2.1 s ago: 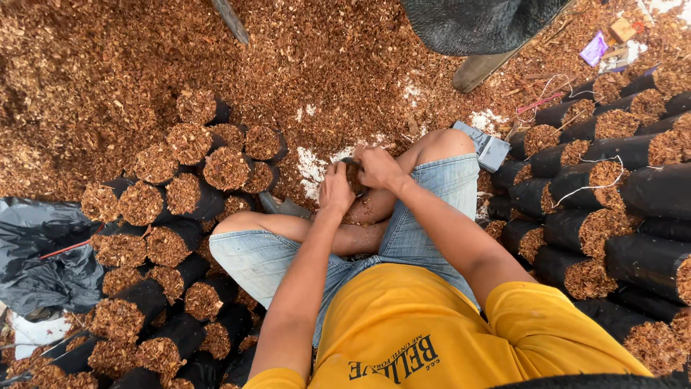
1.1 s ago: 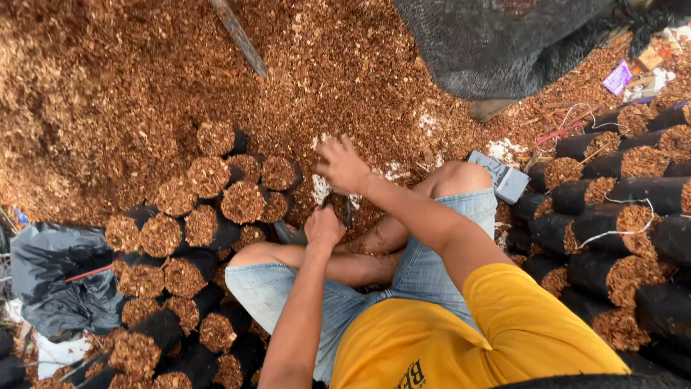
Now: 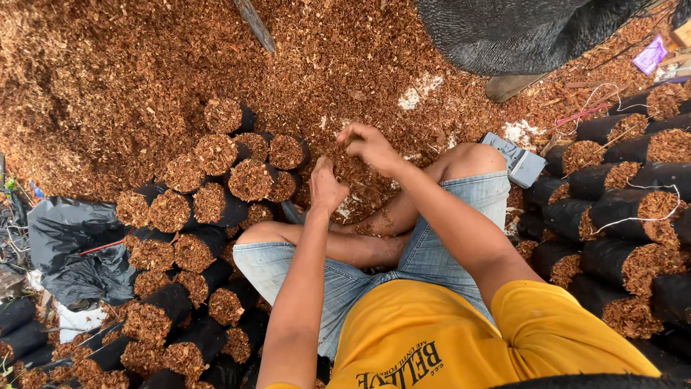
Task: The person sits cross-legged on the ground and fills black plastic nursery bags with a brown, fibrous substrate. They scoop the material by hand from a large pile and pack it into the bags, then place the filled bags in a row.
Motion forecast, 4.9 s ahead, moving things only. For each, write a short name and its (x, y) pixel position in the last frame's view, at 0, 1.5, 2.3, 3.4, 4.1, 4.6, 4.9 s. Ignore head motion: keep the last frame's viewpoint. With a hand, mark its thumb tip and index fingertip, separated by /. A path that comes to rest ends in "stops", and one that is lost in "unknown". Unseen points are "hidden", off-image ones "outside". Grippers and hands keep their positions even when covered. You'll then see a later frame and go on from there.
black plastic nursery bag: (348, 173) (348, 173) (344, 171) (345, 182) (343, 187) (347, 186) (348, 192)
left hand: (341, 183)/(332, 164) (357, 188)/(355, 186) (331, 169)/(325, 155) (335, 180)/(334, 179) (332, 199)/(328, 178) (331, 196)/(334, 178) (344, 199)/(337, 179)
right hand: (344, 147)/(339, 140) (382, 132)/(403, 103) (340, 156)/(353, 137) (344, 172)/(352, 161) (370, 206)/(369, 173) (352, 201)/(345, 172) (375, 205)/(365, 179)

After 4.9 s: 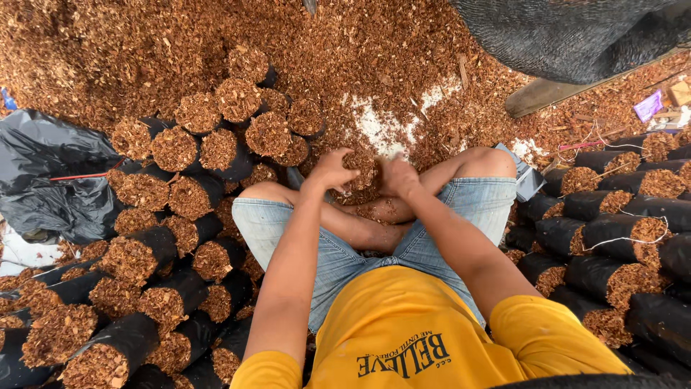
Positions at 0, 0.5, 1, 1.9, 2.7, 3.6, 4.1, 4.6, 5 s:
black plastic nursery bag: (361, 169) (360, 178) (356, 170) (353, 179) (354, 180) (351, 185) (346, 188) (350, 181) (273, 196)
left hand: (357, 174)/(352, 154) (362, 166)/(349, 163) (364, 167)/(353, 153) (340, 159)/(337, 160) (346, 185)/(342, 166) (346, 179)/(345, 165) (345, 161)/(340, 162) (352, 177)/(333, 158) (262, 205)/(257, 179)
right hand: (381, 188)/(375, 162) (357, 172)/(370, 156) (368, 154)/(341, 128) (364, 171)/(363, 155) (361, 181)/(358, 172) (377, 188)/(375, 183) (347, 175)/(357, 169) (355, 167)/(356, 162) (353, 172)/(339, 162)

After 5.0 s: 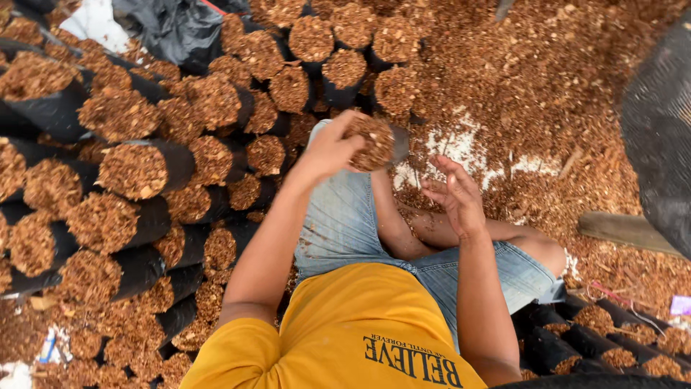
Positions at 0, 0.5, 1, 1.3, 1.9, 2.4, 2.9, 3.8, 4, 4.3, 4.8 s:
black plastic nursery bag: (375, 145) (302, 137) hidden hidden hidden hidden hidden hidden hidden hidden hidden
left hand: (362, 144)/(372, 120) (284, 137)/(291, 126) (315, 131)/(317, 133) (306, 129)/(309, 132) (358, 133)/(350, 122) (374, 114)/(374, 111) (378, 113)/(378, 109) (373, 112)/(374, 108) (377, 111)/(375, 110) (375, 113)/(374, 109) (369, 115)/(370, 114)
right hand: (451, 176)/(438, 159) (465, 186)/(456, 180) (455, 184)/(452, 178) (414, 194)/(422, 182) (444, 90)/(456, 67) (448, 91)/(448, 72) (478, 47)/(503, 22) (540, 106)/(552, 70) (508, 145)/(509, 151) (544, 162)/(543, 150) (547, 271)/(552, 262)

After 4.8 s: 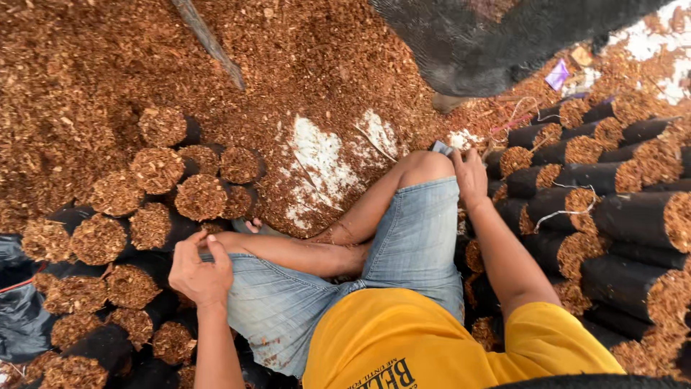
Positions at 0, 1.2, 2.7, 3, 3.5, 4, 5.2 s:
black plastic nursery bag: (443, 149) (455, 146) (455, 144) (453, 145) (454, 146) (455, 148) (351, 193)
left hand: (208, 236)/(208, 236) (203, 241)/(202, 239) (203, 245)/(196, 238) (202, 247)/(196, 240) (201, 249)/(196, 240) (202, 247)/(195, 239) (340, 199)/(338, 183)
right hand: (457, 164)/(453, 155) (463, 146)/(469, 140) (460, 153)/(466, 145) (457, 152)/(461, 148) (462, 161)/(461, 157) (470, 155)/(457, 158) (351, 173)/(372, 179)

